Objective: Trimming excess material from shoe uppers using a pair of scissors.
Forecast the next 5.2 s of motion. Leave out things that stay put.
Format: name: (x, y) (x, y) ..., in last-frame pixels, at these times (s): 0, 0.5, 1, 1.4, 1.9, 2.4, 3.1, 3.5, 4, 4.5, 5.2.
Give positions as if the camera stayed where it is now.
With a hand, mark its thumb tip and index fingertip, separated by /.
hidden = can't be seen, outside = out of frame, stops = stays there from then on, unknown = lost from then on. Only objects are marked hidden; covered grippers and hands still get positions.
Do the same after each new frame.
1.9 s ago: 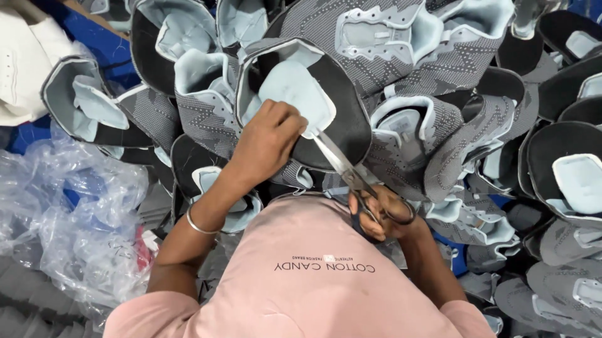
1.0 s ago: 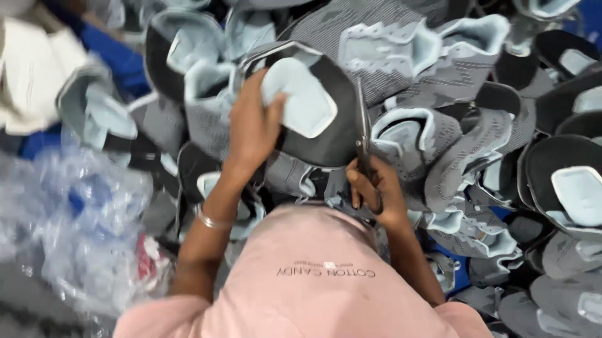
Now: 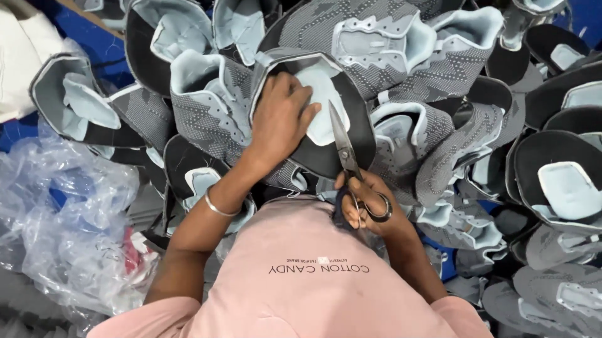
large metal scissors with black handles: (347, 158) (338, 161) (335, 157) (345, 156) (323, 152) (322, 149) (387, 140) (357, 155) (360, 163) (360, 154) (416, 114)
grey knit shoe upper with pale blue tongue: (315, 113) (313, 115) (317, 116) (305, 112) (307, 112) (303, 110) (304, 111) (320, 102) (343, 102) (332, 108) (311, 110)
left hand: (317, 107)/(308, 95) (298, 93)/(295, 94) (302, 100)/(299, 102) (286, 103)/(276, 87) (287, 101)/(281, 100) (277, 107)/(277, 106) (306, 93)/(305, 78) (293, 102)/(302, 92) (302, 110)/(307, 96) (312, 109)/(319, 99) (272, 99)/(273, 76)
right hand: (352, 180)/(339, 187) (353, 181)/(335, 190) (353, 173)/(329, 185) (366, 172)/(337, 185) (347, 160)/(316, 182) (338, 169)/(315, 177) (370, 165)/(362, 160) (340, 176)/(360, 151) (346, 188)/(375, 157) (346, 174)/(372, 152) (365, 138)/(390, 131)

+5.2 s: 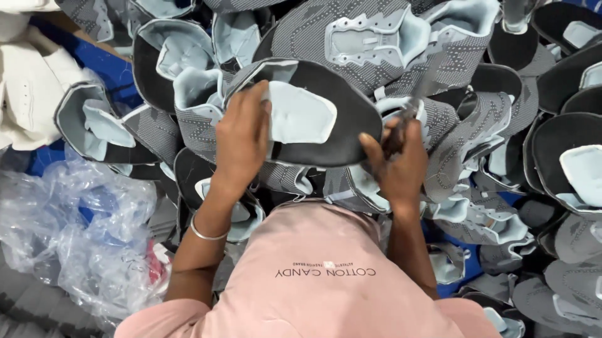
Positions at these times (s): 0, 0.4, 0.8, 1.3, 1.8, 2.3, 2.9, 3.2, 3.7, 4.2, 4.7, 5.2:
large metal scissors with black handles: (410, 108) (373, 102) (371, 100) (368, 92) (410, 91) (406, 93) (410, 110) (377, 179) (454, 99) (443, 78) (359, 155) (349, 147)
grey knit shoe upper with pale blue tongue: (305, 113) (302, 104) (302, 101) (297, 99) (316, 120) (332, 113) (343, 106) (369, 109) (320, 115) (325, 113) (334, 103) (323, 108)
left hand: (266, 106)/(264, 84) (300, 135)/(294, 117) (314, 168)/(310, 134) (321, 170)/(329, 126) (284, 104)/(285, 79) (315, 165)/(324, 136) (292, 142)/(285, 142) (293, 128)/(281, 98) (300, 135)/(292, 115) (290, 120)/(282, 110) (280, 107)/(291, 97) (297, 121)/(296, 97)
right hand: (362, 136)/(386, 127) (354, 130)/(373, 118) (355, 130)/(373, 118) (354, 126)/(370, 114) (385, 133)/(383, 105) (367, 129)/(371, 122) (376, 139)/(370, 109) (355, 164)/(359, 126) (380, 123)/(409, 107) (384, 96)/(411, 83) (360, 169)/(368, 148) (356, 159)/(361, 142)

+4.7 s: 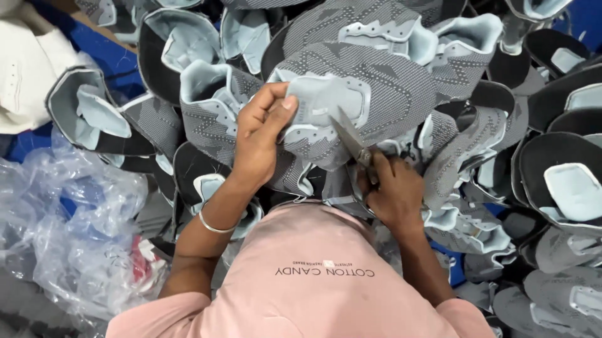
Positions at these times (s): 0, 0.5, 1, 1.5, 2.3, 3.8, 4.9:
large metal scissors with black handles: (362, 156) (353, 148) (351, 146) (349, 143) (351, 149) (356, 153) (362, 151)
grey knit shoe upper with pale blue tongue: (346, 101) (334, 105) (332, 103) (328, 101) (331, 91) (334, 108) (330, 118)
left hand: (292, 101)/(302, 92) (308, 117)/(308, 92) (302, 109)/(302, 105) (304, 111)/(304, 105) (273, 100)/(272, 76) (288, 105)/(291, 86) (300, 105)/(304, 95)
right hand: (362, 170)/(372, 149) (358, 160)/(365, 143) (354, 156)/(362, 139) (353, 154)/(361, 137) (349, 161)/(363, 145) (358, 163)/(372, 154) (357, 176)/(368, 159)

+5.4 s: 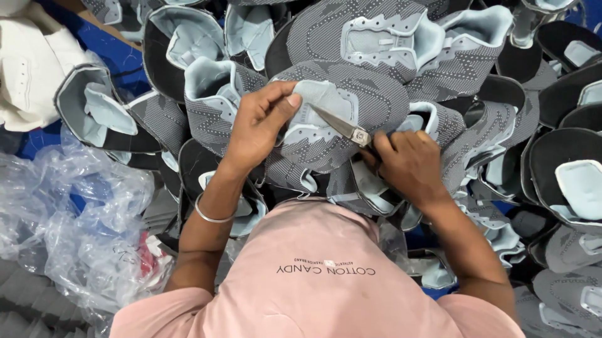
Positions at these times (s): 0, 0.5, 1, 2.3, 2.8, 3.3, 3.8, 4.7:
large metal scissors with black handles: (359, 137) (402, 121) (424, 102) (385, 147) (417, 100) (410, 115) (425, 95) (414, 111)
grey knit shoe upper with pale blue tongue: (334, 113) (343, 98) (343, 93) (338, 76) (338, 101) (325, 111) (342, 129) (344, 106)
left hand: (296, 97)/(308, 88) (291, 109)/(295, 78) (308, 132)/(314, 114) (280, 108)/(280, 74) (309, 156)/(303, 129) (342, 181)/(325, 138) (270, 108)/(276, 101) (272, 131)/(277, 124)
right hand: (363, 152)/(381, 141) (365, 146)/(382, 133) (367, 135)/(390, 117) (356, 149)/(374, 135) (369, 133)/(377, 111) (365, 143)/(380, 144) (395, 146)/(396, 136) (376, 133)/(377, 117)

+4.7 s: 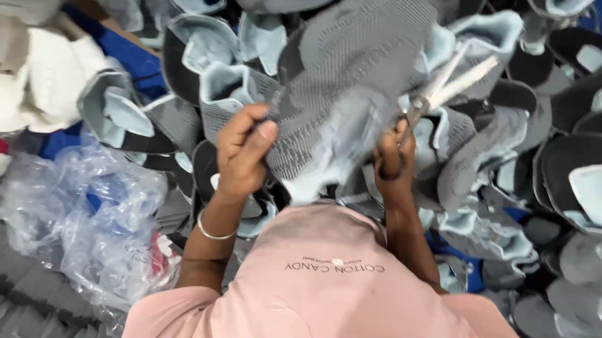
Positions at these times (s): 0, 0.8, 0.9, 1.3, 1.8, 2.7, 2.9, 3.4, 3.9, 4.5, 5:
large metal scissors with black handles: (419, 106) (423, 98) (434, 98) (460, 124) (373, 154) (416, 103) (430, 94) (374, 168) (362, 175) (339, 178) (439, 118)
grey knit shoe upper with pale blue tongue: (346, 103) (343, 96) (357, 93) (338, 101) (366, 125) (333, 86) (317, 69) (194, 149) (161, 168) (198, 162) (352, 126)
left hand: (273, 130)/(278, 123) (104, 77)/(107, 80) (157, 81)/(133, 64) (300, 136)/(283, 113) (316, 167)/(299, 117) (304, 164)/(308, 159) (244, 130)/(245, 120) (249, 118)/(244, 104) (236, 113)/(229, 97) (301, 115)/(287, 80) (304, 130)/(291, 89)
right hand: (381, 129)/(381, 113) (382, 139)/(376, 122) (385, 131)/(389, 113) (395, 133)/(427, 116) (372, 162)/(390, 139) (370, 135)/(378, 116) (373, 134)/(385, 112) (348, 200)/(363, 159) (348, 221)/(344, 180) (329, 220)/(329, 199) (392, 153)/(380, 145)

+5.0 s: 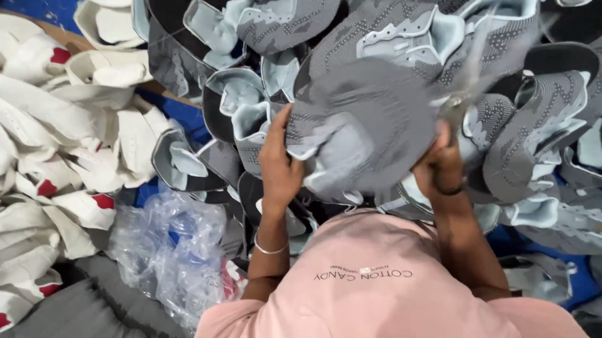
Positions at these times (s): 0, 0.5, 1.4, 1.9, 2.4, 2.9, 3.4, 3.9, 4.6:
large metal scissors with black handles: (457, 105) (464, 104) hidden hidden (431, 92) (399, 92) (405, 88) (393, 89) (375, 95)
grey knit shoe upper with pale blue tongue: (359, 131) (384, 125) (577, 123) hidden hidden hidden hidden hidden hidden
left hand: (311, 143)/(291, 111) (326, 152)/(315, 112) (293, 144)/(290, 125) (336, 318)/(340, 293) (350, 193)/(354, 181) (315, 84)/(302, 70) (317, 82)/(306, 71) (315, 95)/(308, 85) (278, 118)/(271, 115)
right hand: (412, 150)/(400, 144) (423, 145)/(431, 90) outside/(593, 121) outside (413, 117)/(397, 110) (373, 111)/(373, 103) (378, 109)/(377, 103) (370, 114)/(364, 108) (361, 128)/(359, 126)

